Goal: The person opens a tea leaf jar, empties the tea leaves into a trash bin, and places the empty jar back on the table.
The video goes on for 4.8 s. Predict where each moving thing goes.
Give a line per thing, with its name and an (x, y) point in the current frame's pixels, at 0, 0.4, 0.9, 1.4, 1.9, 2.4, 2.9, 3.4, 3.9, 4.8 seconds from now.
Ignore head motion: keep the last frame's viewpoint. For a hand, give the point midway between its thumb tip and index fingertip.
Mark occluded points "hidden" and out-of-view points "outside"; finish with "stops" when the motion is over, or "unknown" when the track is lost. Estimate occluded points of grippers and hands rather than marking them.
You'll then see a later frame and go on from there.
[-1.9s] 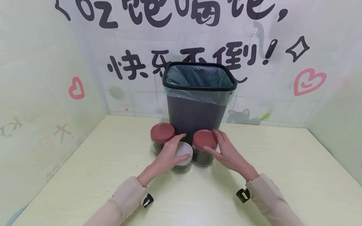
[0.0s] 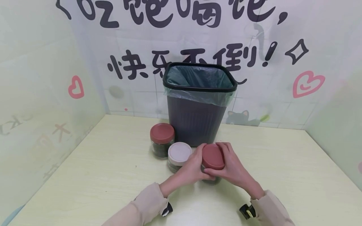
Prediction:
clear glass tea jar: (212, 170) (211, 175) (210, 176) (210, 176) (210, 177) stops
red jar lid: (213, 156) (213, 160) (212, 162) (212, 162) (212, 163) (213, 165) stops
left hand: (206, 160) (207, 167) (208, 168) (208, 169) (208, 169) (208, 171) (206, 171) (204, 173) stops
right hand: (205, 156) (204, 159) (203, 159) (203, 159) (202, 159) (201, 163) (204, 162) (202, 164) stops

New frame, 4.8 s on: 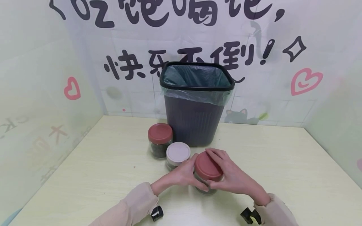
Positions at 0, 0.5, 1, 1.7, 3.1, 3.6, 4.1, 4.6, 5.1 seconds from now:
clear glass tea jar: (207, 179) (206, 179) (207, 179) (207, 179) (208, 175) (209, 175) (210, 176) (211, 176) (188, 142)
red jar lid: (209, 166) (207, 165) (208, 165) (210, 165) (224, 156) (221, 155) (221, 154) (223, 157) (223, 157)
left hand: (202, 172) (202, 173) (202, 173) (202, 172) (200, 176) (201, 177) (203, 176) (204, 176) (183, 143)
right hand: (201, 165) (200, 163) (200, 164) (201, 164) (219, 156) (216, 156) (214, 153) (220, 142) (229, 115)

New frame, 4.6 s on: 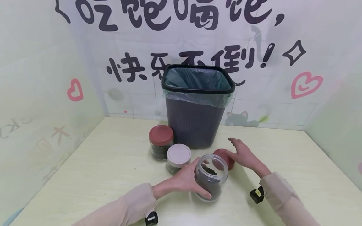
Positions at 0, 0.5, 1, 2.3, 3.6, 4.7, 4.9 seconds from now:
clear glass tea jar: (211, 178) (188, 144) (153, 97) (162, 60) (180, 53) (188, 50) (189, 51)
left hand: (204, 178) (184, 145) (152, 98) (155, 61) (172, 50) (188, 49) (189, 51)
right hand: (221, 144) (230, 117) (231, 85) (224, 85) stops

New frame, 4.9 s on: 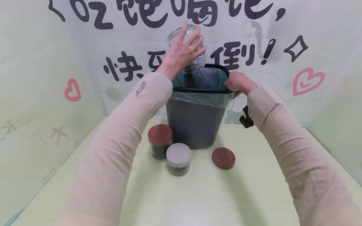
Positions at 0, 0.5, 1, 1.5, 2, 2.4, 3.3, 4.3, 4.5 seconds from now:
clear glass tea jar: (187, 49) (187, 59) (188, 66) (187, 67) (188, 64) (189, 64) (188, 59) (174, 53) (172, 50)
left hand: (187, 49) (187, 61) (186, 64) (186, 68) (183, 65) (184, 64) (183, 58) (169, 53) (165, 52)

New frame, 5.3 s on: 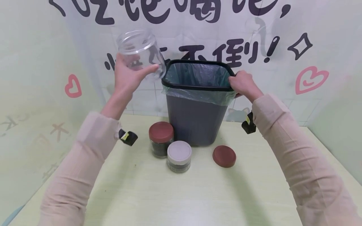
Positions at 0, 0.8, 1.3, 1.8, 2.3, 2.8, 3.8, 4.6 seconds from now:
clear glass tea jar: (141, 56) (160, 123) (195, 137) (219, 153) (219, 161) (221, 160) (225, 147) (225, 146)
left hand: (141, 57) (157, 123) (190, 137) (213, 152) (212, 162) (213, 161) (215, 153) (213, 155)

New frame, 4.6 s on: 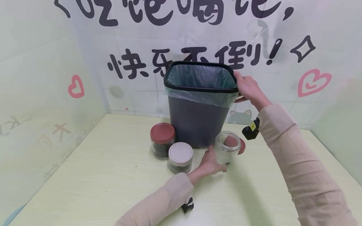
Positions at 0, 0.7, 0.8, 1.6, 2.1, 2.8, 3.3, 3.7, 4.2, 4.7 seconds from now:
ribbed jar with pale lid: (180, 158) (180, 158) (180, 158) (179, 159) (184, 160) (193, 162) stops
left hand: (214, 157) (208, 171) (200, 172) (165, 160) (173, 159) (187, 163) stops
right hand: (229, 78) (224, 108) (217, 118) (180, 151) (181, 154) (187, 156) (188, 157) (188, 158) (185, 157) (188, 157)

